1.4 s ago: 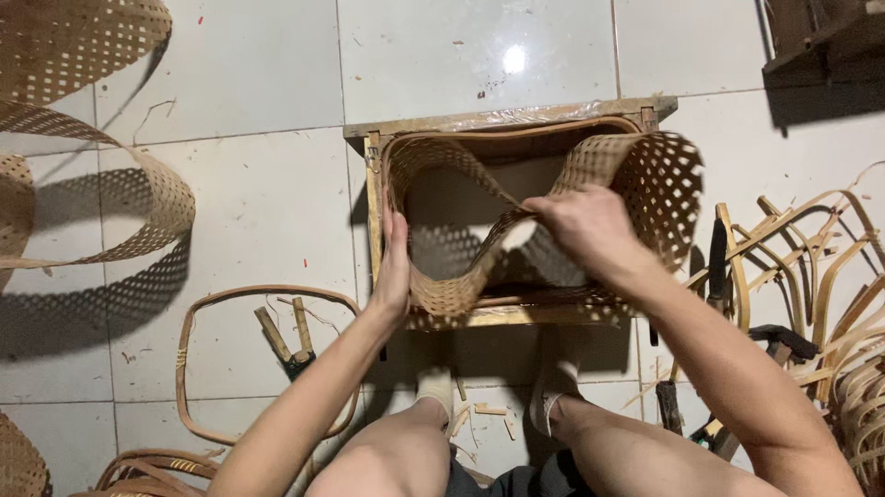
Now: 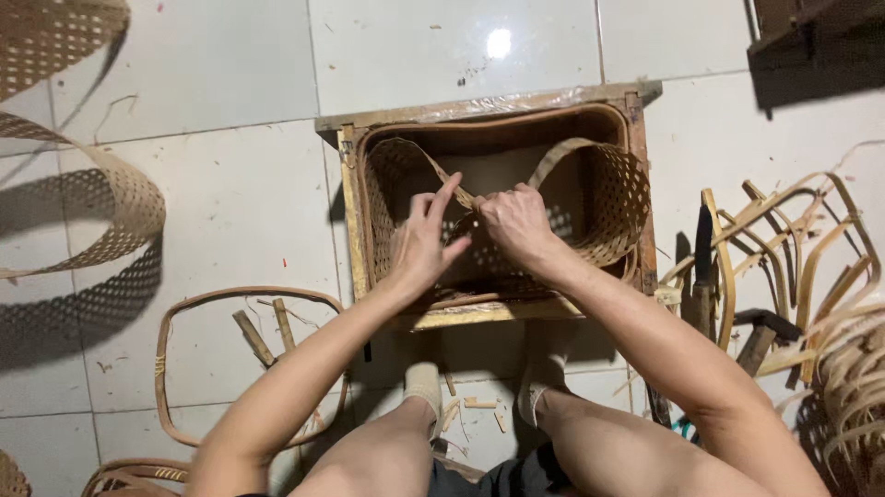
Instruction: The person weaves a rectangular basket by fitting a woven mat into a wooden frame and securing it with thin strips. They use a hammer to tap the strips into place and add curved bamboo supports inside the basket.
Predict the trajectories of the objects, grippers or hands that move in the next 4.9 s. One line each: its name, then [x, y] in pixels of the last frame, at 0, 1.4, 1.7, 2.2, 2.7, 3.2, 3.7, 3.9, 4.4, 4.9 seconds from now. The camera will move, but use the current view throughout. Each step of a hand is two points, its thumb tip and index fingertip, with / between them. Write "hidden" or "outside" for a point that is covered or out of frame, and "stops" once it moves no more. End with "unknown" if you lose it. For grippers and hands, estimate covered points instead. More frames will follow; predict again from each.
woven bamboo mat loop: [505, 214] [482, 207] [499, 208] [494, 211] [493, 213] [501, 206] [506, 205] [507, 207] [503, 207] [498, 207]
left hand: [465, 239]/[453, 180] [509, 286]/[508, 255] [413, 149]/[388, 97] [376, 144]/[374, 94] [506, 300]/[509, 291] [489, 283]/[489, 265] [486, 302]/[496, 269] [490, 300]/[500, 270] [505, 285]/[518, 269] [508, 296]/[520, 285]
right hand: [494, 206]/[489, 204] [605, 207]/[601, 170] [577, 177]/[577, 163] [515, 138]/[507, 119] [569, 147]/[572, 111] [524, 295]/[512, 288] [527, 293]/[513, 290] [530, 294]/[523, 283] [549, 283]/[534, 258] [612, 301]/[634, 295]

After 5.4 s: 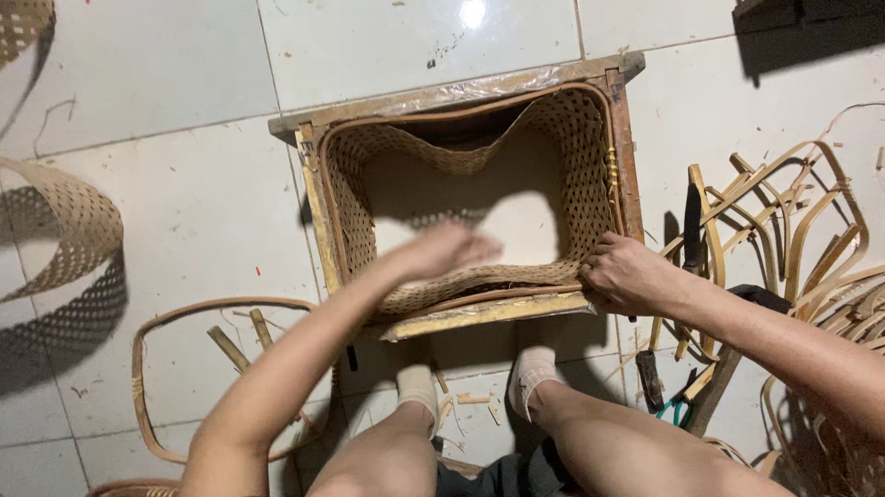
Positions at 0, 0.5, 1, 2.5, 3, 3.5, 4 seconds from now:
woven bamboo mat loop: [470, 196] [482, 197] [488, 198] [473, 198] [476, 196] [474, 205] [481, 199]
left hand: [499, 251]/[498, 249] [502, 146]/[492, 100] [487, 122]/[494, 52] [465, 265]/[485, 253] [501, 265]/[500, 228] [489, 135]/[472, 82] [508, 334]/[494, 262]
right hand: [587, 288]/[611, 279] [471, 320]/[445, 259] [416, 336]/[414, 318] [578, 309]/[554, 256] [586, 304]/[575, 266] [475, 167]/[478, 168] [477, 256]/[466, 248]

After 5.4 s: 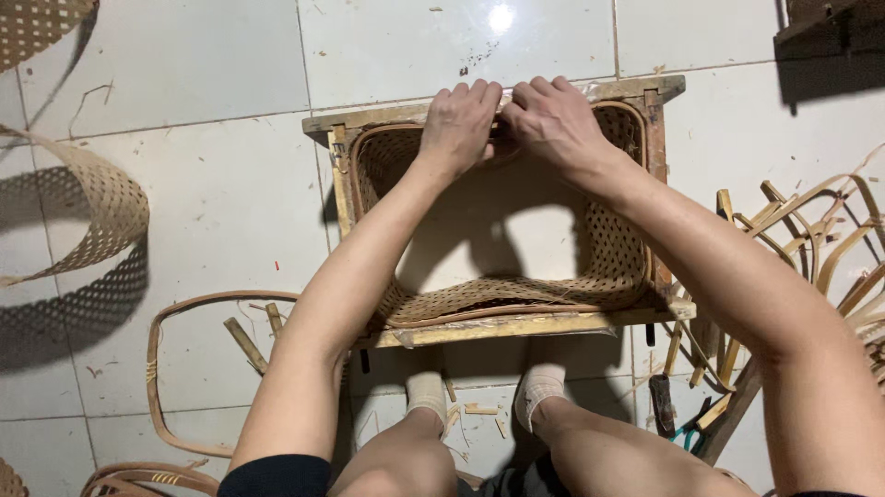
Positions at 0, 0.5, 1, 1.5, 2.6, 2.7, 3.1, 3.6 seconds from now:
woven bamboo mat loop: [501, 214] [498, 219] [485, 224] [477, 225] [489, 214] stops
left hand: [481, 136]/[485, 101] [469, 121]/[478, 98] [503, 142]/[477, 105] [475, 101]/[469, 108] [570, 153]/[629, 133] [568, 146]/[634, 141] [576, 137]/[611, 147] [560, 157]/[610, 136]
right hand: [520, 112]/[524, 113] [514, 100]/[529, 113] [472, 191]/[475, 197] [456, 164]/[452, 153] [654, 153]/[644, 140] [653, 155]/[644, 141] [650, 159]/[632, 139] [641, 177]/[648, 175]

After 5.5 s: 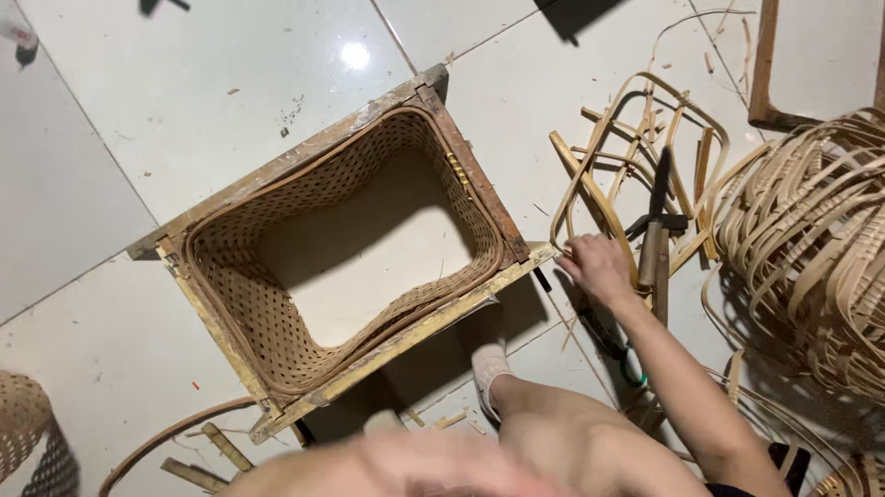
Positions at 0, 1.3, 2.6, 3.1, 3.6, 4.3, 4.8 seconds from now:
thin rectangular bamboo hoop: [639, 173] [440, 119] [391, 219] [371, 220] [362, 224] [377, 235] [377, 236]
left hand: outside [431, 285]/[458, 247] [455, 284]/[462, 270] [437, 289]/[443, 281] [336, 207]/[320, 188] [338, 215]/[336, 218] [331, 201]/[337, 216]
right hand: [563, 256]/[574, 243] [664, 32]/[623, 67] [377, 114]/[389, 93] [433, 93]/[427, 101] [447, 99]/[426, 101] [484, 183]/[427, 159] [485, 212]/[448, 168]

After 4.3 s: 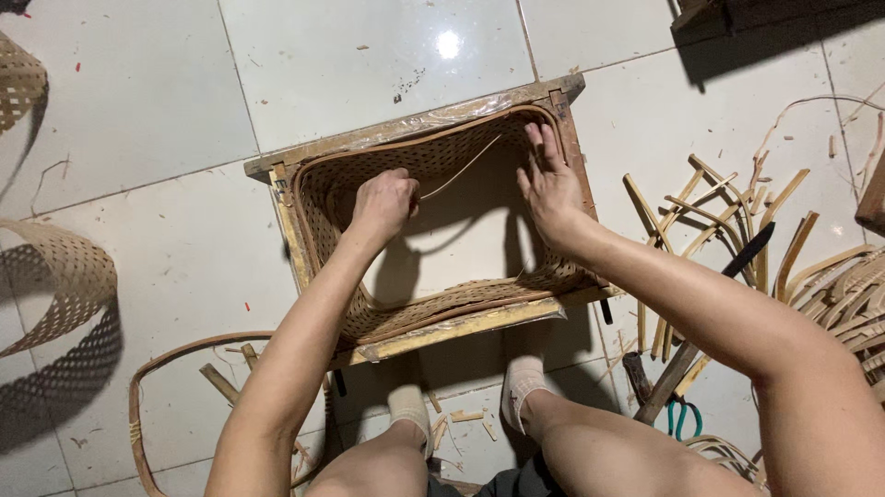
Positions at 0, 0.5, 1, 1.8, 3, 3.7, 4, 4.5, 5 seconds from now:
left hand: [412, 196]/[408, 199] [407, 181]/[408, 197] [409, 157]/[409, 162] [394, 294]/[388, 284] [399, 294]/[393, 290] [463, 283]/[466, 277] [461, 281]/[462, 274] [451, 299]/[472, 293] [435, 153]/[424, 111]
right hand: [566, 209]/[517, 170] [556, 237]/[531, 183] [468, 282]/[467, 284] [473, 289]/[454, 276] [455, 268]/[465, 263] [544, 254]/[560, 252] [539, 263]/[564, 250] [518, 283]/[497, 287] [447, 197]/[454, 195]

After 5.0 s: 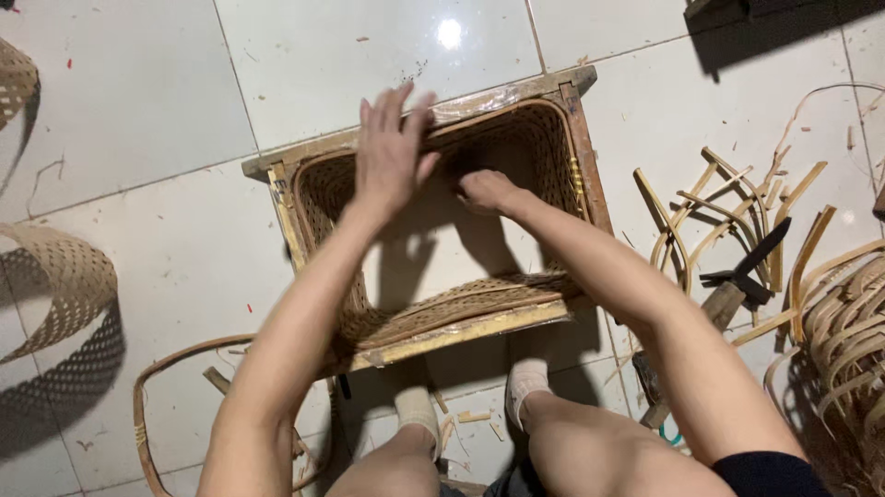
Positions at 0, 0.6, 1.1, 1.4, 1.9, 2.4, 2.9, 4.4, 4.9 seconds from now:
thin rectangular bamboo hoop with bound joint: hidden hidden outside outside [780, 181] [569, 68] [482, 179] [456, 192] [455, 191]
left hand: [436, 147]/[423, 103] [439, 143]/[417, 111] [406, 137]/[392, 95] [418, 164]/[412, 114] [462, 137]/[479, 104] [421, 262]/[438, 253] [394, 316]/[390, 302] [403, 351]/[374, 321] [400, 352]/[372, 324]
right hand: [448, 191]/[456, 189] [444, 217]/[442, 205] outside outside [619, 346]/[614, 338] [548, 263]/[506, 228] [502, 302]/[445, 289] [611, 119]/[613, 119] [575, 86]/[563, 61]

